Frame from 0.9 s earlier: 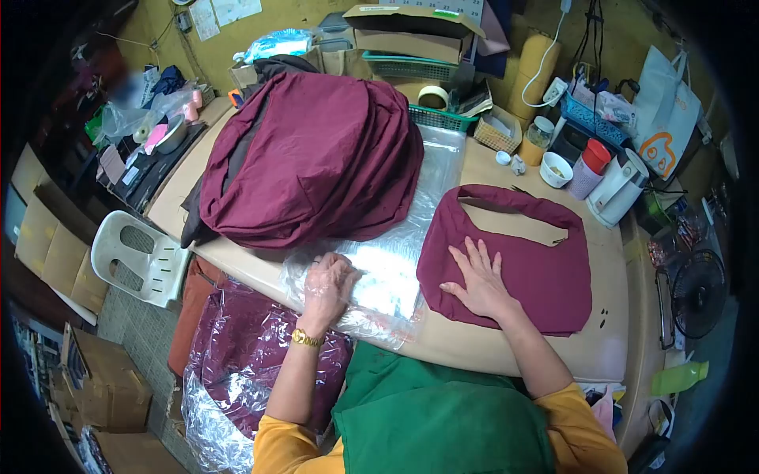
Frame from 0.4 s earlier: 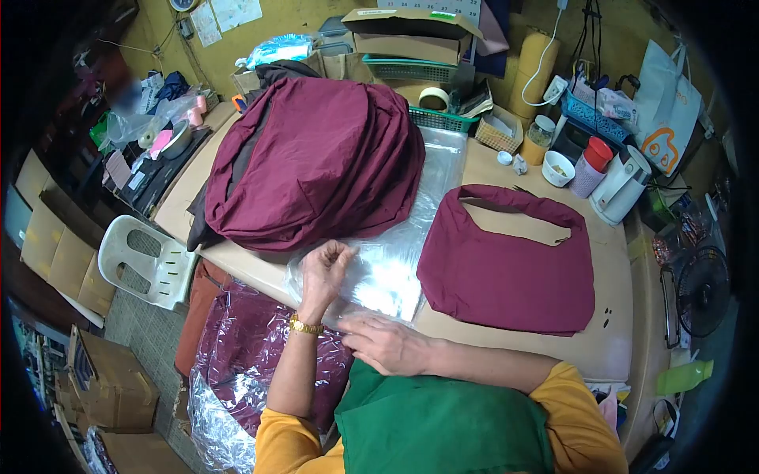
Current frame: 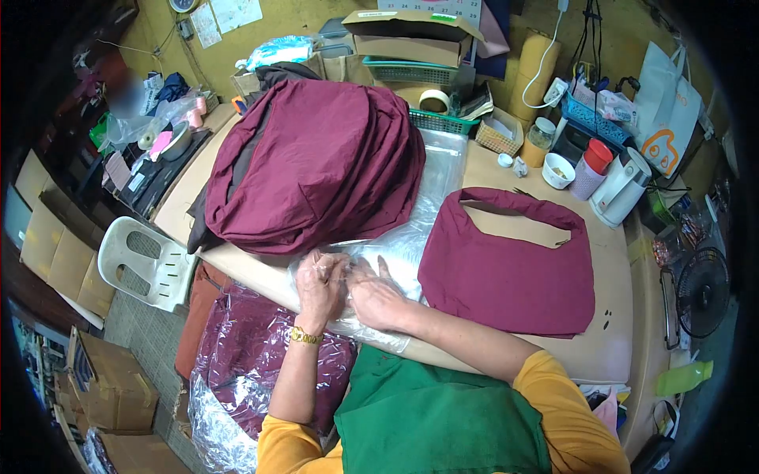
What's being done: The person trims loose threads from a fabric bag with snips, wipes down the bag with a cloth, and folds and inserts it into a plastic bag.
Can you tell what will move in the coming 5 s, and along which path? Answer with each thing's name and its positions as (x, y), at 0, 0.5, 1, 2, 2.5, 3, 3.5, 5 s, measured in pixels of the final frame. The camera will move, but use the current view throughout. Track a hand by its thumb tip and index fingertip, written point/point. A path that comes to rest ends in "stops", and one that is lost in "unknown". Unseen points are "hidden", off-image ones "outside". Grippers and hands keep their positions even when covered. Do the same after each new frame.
clear plastic bag: (389, 261) (383, 258) (361, 269) (174, 409) (364, 345) (433, 348) (441, 355) (504, 337)
left hand: (340, 264)/(338, 259) (320, 268)/(317, 265) (308, 303)/(307, 300) (113, 400)/(109, 397) (474, 353)/(459, 328) (479, 302)/(465, 305) (487, 301)/(486, 299) (414, 318)/(418, 309)
right hand: (352, 303)/(348, 274) (336, 296)/(333, 261) (337, 289)/(338, 289) (320, 314)/(313, 307) (448, 317)/(447, 306) (509, 298)/(515, 291) (517, 288)/(516, 297) (586, 332)/(576, 334)

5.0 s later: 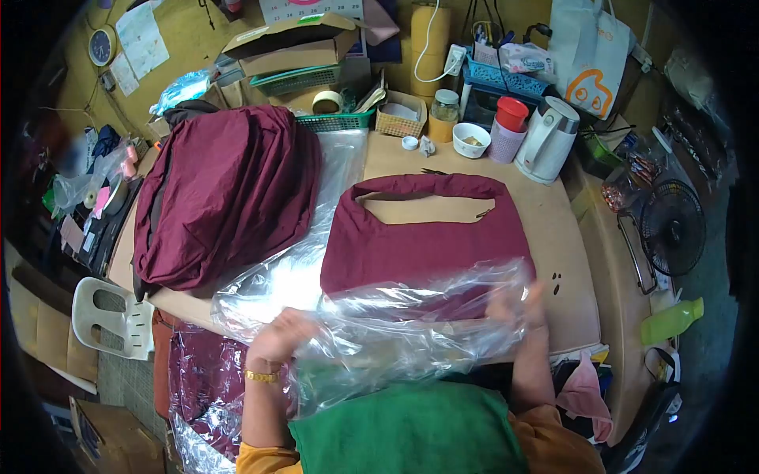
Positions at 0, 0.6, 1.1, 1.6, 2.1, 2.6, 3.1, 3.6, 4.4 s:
maroon fabric shoulder bag: (427, 251) (427, 251) (427, 251) (427, 251) (427, 251) (436, 266) (447, 271) (486, 309) (496, 327)
clear plastic bag: (409, 332) (403, 317) (405, 322) (393, 311) (400, 295) (373, 212) (382, 205) (399, 303) (366, 359)
left hand: (308, 327)/(315, 317) (278, 310)/(300, 316) (320, 340)/(325, 339) (296, 312)/(294, 329) (267, 339)/(284, 303) (341, 275)/(327, 242) (418, 279)/(388, 240) (407, 339)/(417, 309) (308, 369)/(318, 360)
right hand: (513, 310)/(503, 314) (518, 277)/(497, 288) (536, 262)/(514, 279) (531, 251)/(509, 273) (562, 230)/(540, 253) (472, 304)/(476, 266) (510, 330)/(500, 305) (478, 268)/(467, 258) (491, 300)/(483, 292)

